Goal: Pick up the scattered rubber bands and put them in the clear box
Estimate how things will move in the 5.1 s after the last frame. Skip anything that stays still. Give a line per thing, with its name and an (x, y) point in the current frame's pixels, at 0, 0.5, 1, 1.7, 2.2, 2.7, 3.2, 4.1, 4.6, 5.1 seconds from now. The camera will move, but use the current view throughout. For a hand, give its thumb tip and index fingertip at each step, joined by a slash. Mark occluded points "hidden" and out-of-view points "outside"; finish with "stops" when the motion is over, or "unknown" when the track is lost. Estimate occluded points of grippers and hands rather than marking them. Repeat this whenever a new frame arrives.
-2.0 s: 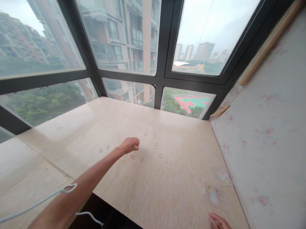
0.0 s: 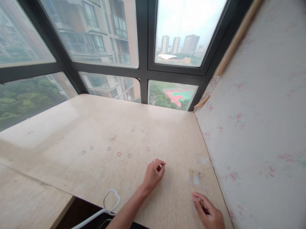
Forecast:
brown rubber band: (115, 135) (115, 135) (115, 135) (115, 135) (118, 137) (128, 144) (165, 168) (198, 174) hidden hidden
left hand: (163, 167)/(166, 167) (163, 172)/(164, 173) (163, 171)/(162, 169) (163, 171)/(165, 171) (162, 170)/(162, 169) (161, 171)/(162, 175) (161, 169)/(165, 169) (163, 170)/(165, 170) (163, 172)/(166, 173) (153, 159)/(156, 159)
right hand: (193, 200)/(192, 198) (144, 156)/(143, 154) (114, 136)/(117, 136) (118, 139)/(121, 137) (116, 139)/(119, 137) (128, 144)/(130, 144) (166, 157)/(168, 164) (205, 175)/(203, 173) (175, 191)/(173, 196) (174, 194)/(175, 201)

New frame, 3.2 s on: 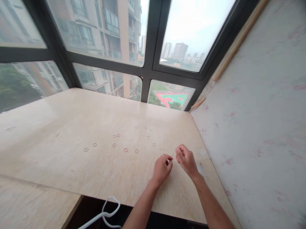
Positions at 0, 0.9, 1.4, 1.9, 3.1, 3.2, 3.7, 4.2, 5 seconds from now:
brown rubber band: (177, 158) (202, 163) hidden hidden hidden hidden hidden hidden hidden
yellow rubber band: (151, 129) (151, 129) (151, 129) (151, 129) (145, 131) (145, 131) (179, 139) (206, 158) (206, 161)
left hand: (170, 161)/(173, 161) (171, 161)/(174, 162) (171, 164)/(174, 164) (161, 153)/(164, 152) (145, 131)/(144, 134) (145, 132)/(144, 134) (177, 139)/(178, 139) (205, 159)/(211, 156) (206, 162)/(208, 162)
right hand: (177, 148)/(179, 154) (208, 163)/(205, 162) (185, 179)/(182, 185) (185, 181)/(184, 188) (183, 182)/(183, 190) (184, 182)/(183, 190) (185, 179)/(185, 191) stops

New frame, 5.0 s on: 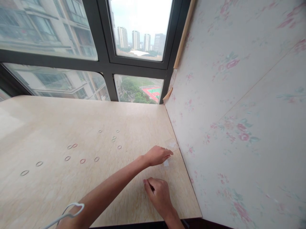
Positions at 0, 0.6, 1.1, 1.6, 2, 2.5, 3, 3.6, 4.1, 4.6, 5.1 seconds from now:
yellow rubber band: (171, 155) (170, 155) (162, 158) stops
dark rubber band: (97, 159) (97, 159) (97, 159) (97, 159) (97, 159) (97, 159) (97, 159) (97, 159) (100, 164) (114, 153) (162, 154)
left hand: (169, 156)/(173, 156) (168, 156)/(172, 155) (156, 153)/(159, 152) (133, 164)/(137, 162) (133, 166)/(137, 163) (132, 169)/(138, 166) (130, 170)/(135, 166) (134, 169)/(137, 165) (130, 169)/(136, 167) stops
right hand: (146, 179)/(148, 192) (146, 180)/(148, 192) (146, 181)/(149, 192) (145, 183)/(148, 192) (144, 185)/(147, 190) (132, 181)/(133, 187) (98, 161)/(96, 158) (96, 163)/(100, 160) (100, 163)/(104, 162) (113, 151)/(114, 152) (160, 150)/(164, 154)

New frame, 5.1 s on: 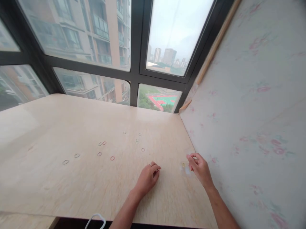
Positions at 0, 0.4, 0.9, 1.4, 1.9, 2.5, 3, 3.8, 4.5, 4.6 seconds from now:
dark rubber band: (187, 160) (191, 167) (190, 166) (190, 166) (190, 166) (190, 166) (190, 166) (190, 166) hidden hidden
red rubber band: (112, 158) (112, 158) (112, 158) (112, 158) (112, 158) (117, 162) (172, 164) (185, 172) stops
left hand: (157, 171)/(162, 171) (158, 170)/(162, 171) (159, 169)/(162, 170) (141, 169)/(144, 168) (113, 160)/(114, 159) (115, 162)/(117, 164) (171, 163)/(173, 164) (168, 163)/(170, 163) (161, 173)/(165, 174) (161, 174)/(165, 175)
right hand: (187, 156)/(190, 160) (192, 165)/(192, 169) (194, 169)/(190, 169) (178, 190)/(174, 189) (176, 192)/(172, 189) (176, 190)/(172, 189) (177, 187)/(173, 188) (178, 188)/(173, 189) (160, 162)/(157, 161) (152, 154)/(149, 152)

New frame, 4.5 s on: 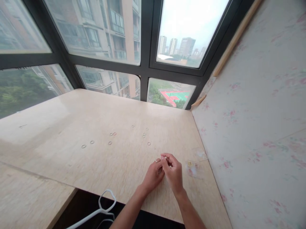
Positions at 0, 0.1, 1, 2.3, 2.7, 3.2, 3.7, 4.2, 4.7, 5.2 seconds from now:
purple rubber band: (149, 144) (149, 144) (149, 149) (193, 172) (193, 171) (193, 172) hidden hidden hidden hidden
dark purple rubber band: (110, 143) (110, 143) (110, 143) (110, 143) (110, 143) (110, 143) (110, 143) (110, 143) (109, 145) (119, 146)
left hand: (164, 168)/(168, 170) (163, 169)/(167, 170) (162, 169)/(168, 169) (165, 167)/(168, 168) (164, 167)/(168, 168) (165, 167)/(168, 168) (164, 168)/(168, 169) (118, 150)/(120, 150) (108, 145)/(110, 145) (117, 145)/(119, 147)
right hand: (163, 157)/(160, 155) (156, 148)/(153, 147) (151, 148)/(152, 148) (195, 171)/(195, 175) (195, 171)/(197, 176) (195, 171)/(194, 172) (192, 173)/(189, 173) (174, 190)/(173, 189) (173, 192)/(172, 189) (174, 190)/(172, 188)

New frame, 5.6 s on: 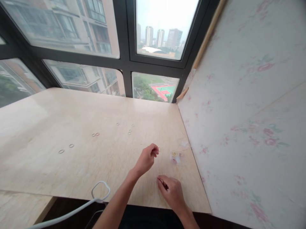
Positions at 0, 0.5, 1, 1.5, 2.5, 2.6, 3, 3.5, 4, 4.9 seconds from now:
dark purple rubber band: (157, 153) (176, 159) hidden hidden hidden hidden hidden hidden hidden hidden
red rubber band: (97, 134) (97, 134) (97, 134) (97, 134) (104, 140) (107, 142) (120, 147) (162, 156) (177, 161) (175, 162)
left hand: (154, 152)/(157, 153) (174, 160)/(177, 159) (174, 158)/(178, 159) (143, 158)/(146, 159) (141, 163)/(141, 167) (141, 163)/(140, 166) (142, 160)/(145, 160) stops
right hand: (159, 179)/(157, 180) (161, 179)/(158, 181) (162, 180)/(158, 180) (151, 168)/(149, 168) (102, 140)/(104, 137) (104, 142)/(107, 138) (122, 145)/(122, 145) (161, 155)/(163, 159) (178, 160)/(177, 160) (178, 164)/(178, 161)

